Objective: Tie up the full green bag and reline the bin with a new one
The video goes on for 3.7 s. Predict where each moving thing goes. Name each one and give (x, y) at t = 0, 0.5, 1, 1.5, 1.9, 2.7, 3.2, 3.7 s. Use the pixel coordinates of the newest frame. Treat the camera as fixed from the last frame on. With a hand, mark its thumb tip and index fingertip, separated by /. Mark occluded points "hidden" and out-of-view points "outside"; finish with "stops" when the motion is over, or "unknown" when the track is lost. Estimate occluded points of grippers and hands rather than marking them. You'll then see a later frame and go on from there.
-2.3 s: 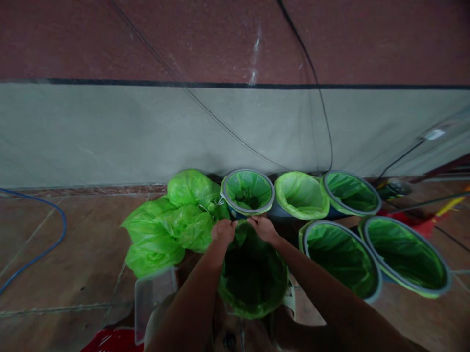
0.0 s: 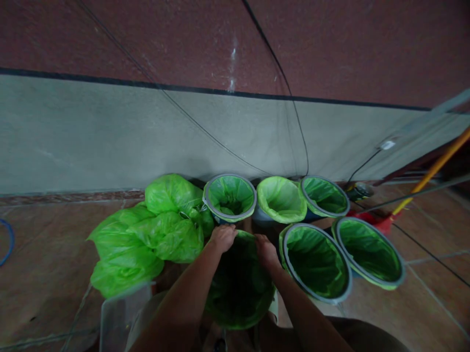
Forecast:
left hand: (238, 232)/(235, 231) (231, 232)/(232, 229) (225, 237)/(227, 236) (226, 229)/(228, 221) (229, 237)/(232, 234) (223, 235)/(225, 220) (227, 233)/(228, 234) (221, 237)/(223, 237)
right hand: (258, 241)/(254, 239) (254, 243)/(254, 235) (243, 237)/(243, 238) (266, 253)/(269, 248) (249, 234)/(245, 234) (268, 249)/(265, 253) (243, 230)/(241, 228) (242, 235)/(240, 235)

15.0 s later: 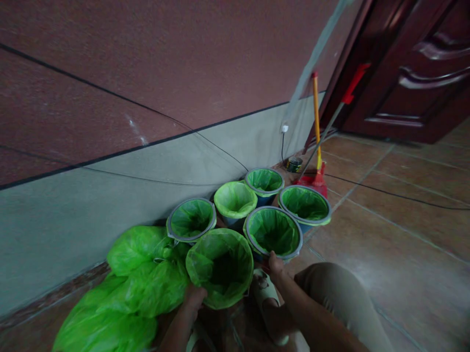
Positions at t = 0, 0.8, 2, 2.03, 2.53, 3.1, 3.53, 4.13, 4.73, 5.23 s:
bin lined with green bag: (220, 267) hidden (218, 281) (218, 282) (215, 282) (218, 277) (218, 277) (218, 282) (219, 280) (210, 287)

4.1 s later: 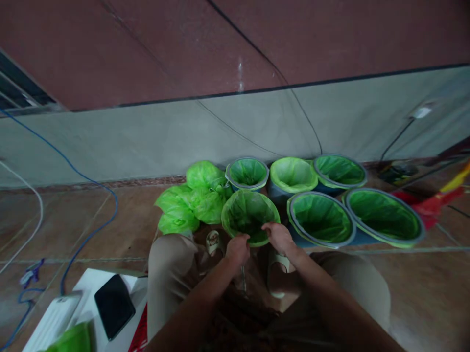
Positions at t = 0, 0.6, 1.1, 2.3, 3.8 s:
bin lined with green bag: (250, 217) (251, 217) (244, 217) (259, 221) (252, 226)
left hand: (247, 246)/(250, 241) (247, 247)/(249, 248) (221, 241)/(224, 237) (235, 238)/(237, 240) (223, 247)/(227, 243)
right hand: (269, 235)/(260, 231) (270, 241)/(265, 243) (261, 241)/(252, 237) (255, 254)/(247, 248) (266, 243)/(260, 242)

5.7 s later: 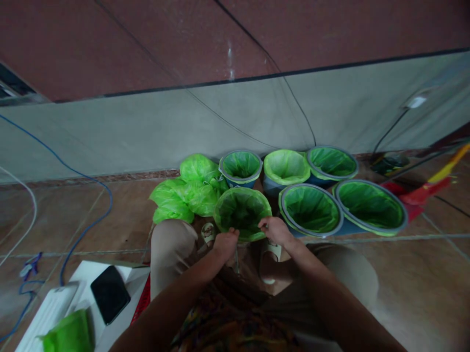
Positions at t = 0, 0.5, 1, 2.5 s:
left hand: (232, 242)/(236, 237) (238, 245)/(240, 244) (224, 233)/(226, 233) (234, 240)/(236, 240)

